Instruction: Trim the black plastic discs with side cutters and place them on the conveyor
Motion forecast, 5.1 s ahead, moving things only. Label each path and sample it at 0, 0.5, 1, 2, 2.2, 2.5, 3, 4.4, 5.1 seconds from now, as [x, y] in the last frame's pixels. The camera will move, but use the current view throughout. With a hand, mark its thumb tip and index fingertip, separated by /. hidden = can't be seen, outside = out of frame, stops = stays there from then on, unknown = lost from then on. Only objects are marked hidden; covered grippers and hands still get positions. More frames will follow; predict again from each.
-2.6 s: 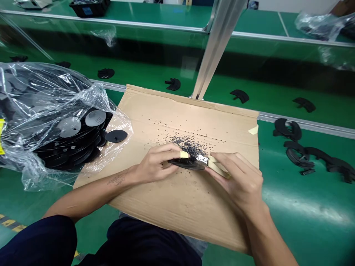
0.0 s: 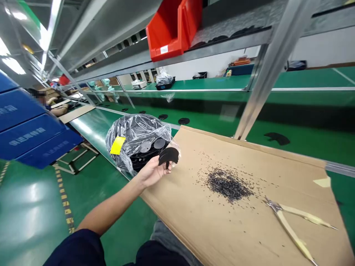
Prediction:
black plastic disc stack: [169, 157] [192, 169] [214, 187] [249, 196] [245, 195] [239, 193] [228, 190] [227, 190] [226, 193]
small round black disc: [168, 160] [168, 160] [168, 160] [170, 154] [190, 166] [221, 186] [219, 189] [220, 193] hidden
left hand: [167, 158]/[169, 157] [190, 171]/[191, 168] [210, 189]/[213, 187] [168, 157]/[170, 156] [195, 164]/[195, 158] [229, 186]/[230, 182] [227, 192]/[225, 183] [231, 200]/[229, 190] [231, 204]/[233, 195]

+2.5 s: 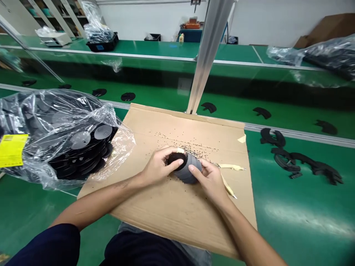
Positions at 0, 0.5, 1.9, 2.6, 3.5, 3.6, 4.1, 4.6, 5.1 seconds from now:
yellow-handled side cutters: [226, 174] [226, 174] [226, 174] [226, 174] [226, 174] [226, 174] [226, 174] [221, 171] [196, 164]
black plastic disc stack: [189, 168] [182, 168] [181, 169] [180, 173] [177, 180] [175, 180] [174, 174] [174, 164] [172, 160]
left hand: [183, 158]/[184, 154] [182, 164]/[181, 156] [184, 172]/[183, 162] [184, 176]/[186, 167] [179, 173]/[184, 175] [181, 175]/[182, 174] [176, 171]/[183, 173] [178, 163]/[178, 157] [178, 163]/[179, 156]
right hand: [187, 164]/[189, 166] [183, 166]/[188, 174] [183, 171]/[184, 170] [184, 174]/[180, 174] [181, 177]/[178, 175] [180, 177]/[179, 170] [184, 177]/[182, 174] [218, 175]/[221, 162] [192, 165]/[188, 152]

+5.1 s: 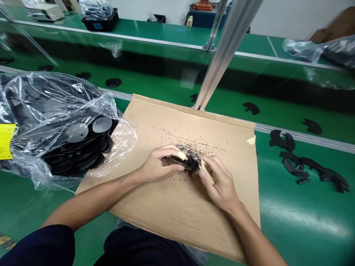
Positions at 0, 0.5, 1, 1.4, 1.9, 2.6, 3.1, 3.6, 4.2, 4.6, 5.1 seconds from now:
yellow-handled side cutters: [204, 168] [204, 174] [205, 170] [207, 167] [211, 179] [200, 189] [209, 174] [206, 175] [206, 166] [220, 164] [220, 166]
black plastic disc stack: [179, 163] [183, 163] [182, 165] [180, 160] [186, 164] [187, 166] [189, 169] [189, 172] [188, 166] [170, 121] [169, 91]
left hand: [186, 167]/[187, 159] [186, 170]/[188, 163] [188, 172]/[190, 164] [183, 160]/[184, 154] [184, 161]/[178, 153] [183, 165]/[190, 159] [182, 167]/[189, 162] [184, 169]/[191, 166] [184, 167]/[188, 162] [159, 101]/[170, 111] [173, 96]/[173, 94]
right hand: [200, 168]/[196, 154] [198, 176]/[198, 161] [200, 172]/[199, 160] [201, 170]/[201, 158] [203, 180]/[198, 168] [195, 189]/[192, 175] [203, 175]/[202, 159] [203, 175]/[200, 162] [204, 168]/[204, 159] [218, 161]/[219, 157] [220, 167]/[222, 163]

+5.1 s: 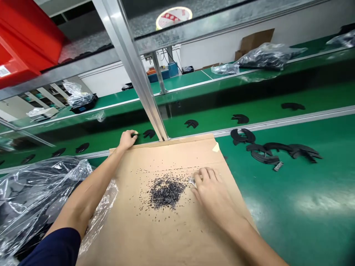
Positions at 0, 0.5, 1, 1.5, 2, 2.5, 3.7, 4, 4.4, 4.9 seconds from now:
black plastic disc stack: [134, 135] [110, 143] stops
black plastic disc stack: [149, 134] [153, 144] [173, 189] [173, 193] [168, 203] [166, 199] [163, 207] [161, 208] [162, 210] [155, 224]
small round black disc: hidden hidden hidden [96, 183] [151, 202] [147, 197] hidden hidden hidden hidden
left hand: [139, 137]/[139, 135] [146, 147]/[145, 148] [101, 179]/[99, 182] [109, 180]/[113, 173] [166, 215]/[167, 182] [164, 204]/[163, 181] [160, 209]/[161, 198] [161, 209]/[160, 198] [161, 210]/[161, 204] [153, 214]/[161, 214]
right hand: [195, 183]/[195, 178] [179, 184]/[174, 168] [170, 192]/[166, 181] [168, 192]/[166, 189] [160, 201]/[166, 202] [161, 200]/[164, 197] [167, 206]/[159, 203] [166, 208]/[158, 205] [166, 208]/[158, 207] [161, 216]/[155, 218]

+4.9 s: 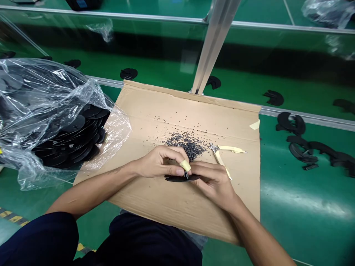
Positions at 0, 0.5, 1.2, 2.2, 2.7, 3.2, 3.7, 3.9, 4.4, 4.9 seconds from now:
yellow-handled side cutters: [222, 154] [222, 154] [221, 152] [205, 160] [206, 160] [206, 154] [194, 174] [210, 171] [207, 161] [206, 162]
black plastic disc stack: [180, 177] [174, 178] [176, 151] [178, 154] [177, 154] [174, 149] [181, 154] [182, 153] [184, 157] [186, 161]
left hand: [188, 172]/[191, 172] [186, 173]/[188, 174] [184, 152]/[186, 144] [185, 159]/[188, 150] [186, 159]/[187, 150] [183, 150]/[187, 143] [182, 153]/[189, 147] [179, 150]/[189, 146] [180, 153]/[190, 149] [181, 156]/[192, 154]
right hand: [187, 173]/[180, 172] [190, 172]/[186, 173] [219, 157]/[225, 145] [199, 163]/[199, 149] [201, 161]/[201, 153] [201, 156]/[203, 146] [189, 174]/[188, 162] [199, 171]/[199, 155] [203, 160]/[201, 149] [204, 160]/[201, 148]

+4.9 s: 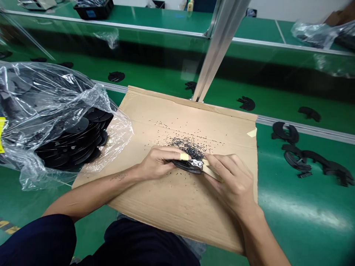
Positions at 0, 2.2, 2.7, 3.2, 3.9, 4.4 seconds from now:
yellow-handled side cutters: [206, 167] [228, 163] stops
black plastic disc stack: [186, 166] [144, 74] stops
black plastic disc stack: [191, 86] [192, 84] [163, 87] [148, 224] [203, 170] [199, 168]
small round black disc: hidden hidden hidden hidden [105, 116] [147, 141]
left hand: [182, 161]/[193, 159] [188, 89]/[187, 84] [158, 85]/[162, 86] [155, 190]/[166, 191] [106, 115]/[108, 115] [148, 132]/[156, 131]

